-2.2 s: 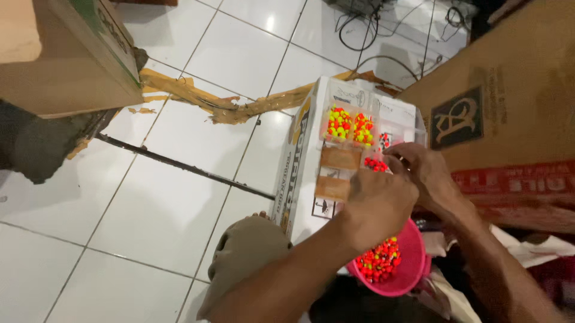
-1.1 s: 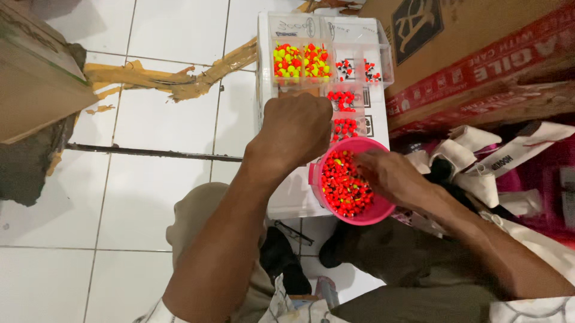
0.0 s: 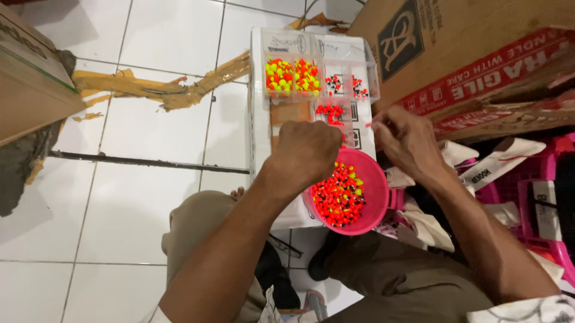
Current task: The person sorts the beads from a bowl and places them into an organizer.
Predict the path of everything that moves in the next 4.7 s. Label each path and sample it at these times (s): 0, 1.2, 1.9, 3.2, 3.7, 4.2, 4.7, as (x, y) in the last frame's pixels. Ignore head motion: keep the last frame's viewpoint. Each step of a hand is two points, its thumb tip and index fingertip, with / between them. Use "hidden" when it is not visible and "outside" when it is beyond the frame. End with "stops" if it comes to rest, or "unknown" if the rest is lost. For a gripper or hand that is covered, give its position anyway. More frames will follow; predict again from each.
right hand: (377, 128)/(373, 125) (360, 192)/(354, 185) (339, 185)/(339, 181) (358, 167)/(353, 161) (366, 85)/(367, 82) (356, 205)/(350, 192) (346, 198)/(352, 191)

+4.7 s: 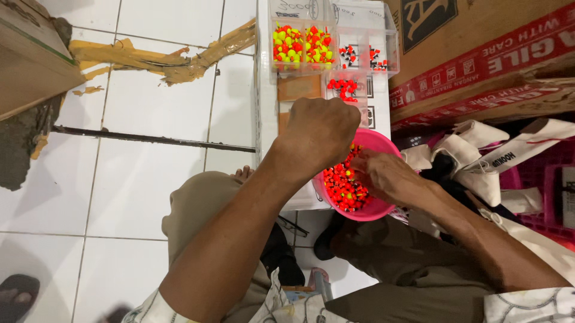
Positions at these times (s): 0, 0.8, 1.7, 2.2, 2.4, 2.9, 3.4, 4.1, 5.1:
left hand: (336, 132)/(339, 135) (340, 140)/(340, 134) (351, 156)/(349, 159) (370, 171)/(363, 164) (364, 168)/(363, 160) (355, 169)/(354, 173) (348, 159)/(350, 167) (370, 144)/(359, 133) (363, 140)/(362, 124)
right hand: (355, 181)/(362, 173) (349, 177)/(351, 177) (349, 171)/(344, 169) (358, 164)/(357, 162) (361, 158)/(358, 159) (384, 111)/(387, 117) (380, 58)/(388, 65) (369, 138)/(365, 132) (396, 102)/(398, 93)

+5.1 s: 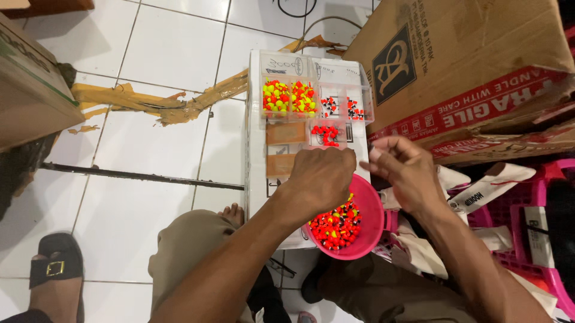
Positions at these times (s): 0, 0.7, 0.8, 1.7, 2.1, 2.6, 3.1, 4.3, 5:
small red and black bead: hidden hidden hidden (355, 137) (365, 117) hidden hidden hidden hidden
left hand: (342, 184)/(342, 169) (332, 174)/(333, 159) (331, 172)/(332, 157) (346, 141)/(343, 149) (345, 136)/(338, 144) (343, 133)/(331, 140) (340, 136)/(325, 141) (328, 144)/(315, 152) (319, 156)/(311, 161)
right hand: (370, 150)/(371, 143) (359, 109)/(359, 109) (358, 110)/(358, 111) (357, 142)/(356, 132) (370, 113)/(369, 112) (360, 108)/(360, 103) (363, 103)/(363, 105) (358, 222)/(336, 209) (336, 212)/(332, 207)

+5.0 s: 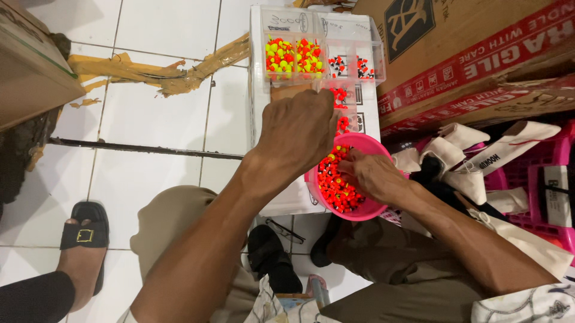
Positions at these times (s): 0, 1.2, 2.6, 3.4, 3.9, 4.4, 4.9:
left hand: (328, 113)/(320, 119) (329, 149)/(326, 141) (342, 160)/(337, 164) (334, 156)/(335, 160) (322, 124)/(328, 133) (328, 132)/(333, 141) (320, 117)/(315, 122)
right hand: (345, 177)/(340, 172) (345, 173)/(341, 165) (345, 159)/(343, 167) (342, 66)/(342, 64) (353, 104)/(347, 116) (342, 139)/(337, 136) (348, 69)/(348, 66)

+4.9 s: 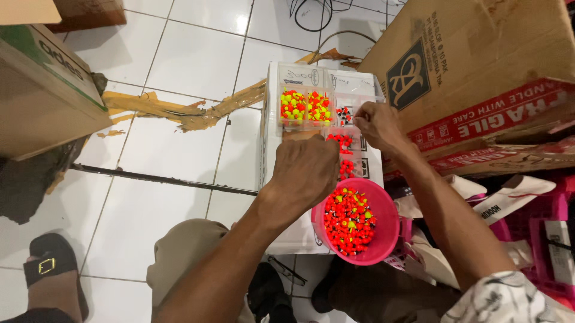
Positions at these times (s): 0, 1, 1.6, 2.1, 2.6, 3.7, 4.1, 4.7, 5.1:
left hand: (329, 164)/(324, 168) (324, 161)/(322, 165) (321, 164)/(321, 166) (325, 167)/(323, 166) (332, 182)/(334, 181) (344, 200)/(344, 207) (341, 194)/(342, 200) (322, 156)/(327, 154) (329, 147)/(325, 151)
right hand: (354, 120)/(354, 118) (355, 225)/(348, 221) (340, 221)/(341, 215) (332, 223)/(333, 216) (352, 217)/(347, 219) (364, 134)/(363, 143) (352, 120)/(348, 118) (352, 144)/(340, 143) (357, 149)/(357, 142)

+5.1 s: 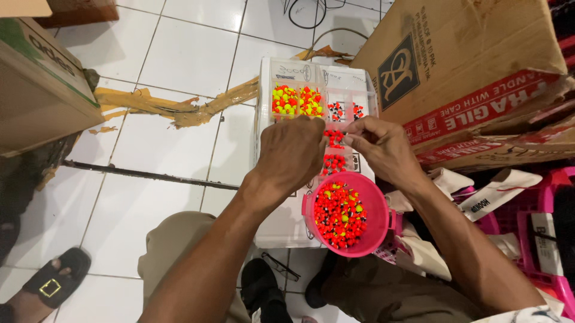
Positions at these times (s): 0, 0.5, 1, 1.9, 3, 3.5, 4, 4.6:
left hand: (317, 138)/(314, 143) (317, 147)/(310, 148) (315, 150)/(310, 150) (322, 151)/(316, 151) (317, 156)/(315, 151) (308, 155)/(304, 153) (309, 151)/(304, 151) (313, 157)/(308, 157)
right hand: (347, 141)/(347, 134) (345, 119)/(347, 115) (344, 109)/(345, 107) (335, 204)/(335, 198) (326, 202)/(330, 202) (351, 135)/(355, 135) (347, 111)/(351, 114) (348, 221)/(340, 207)

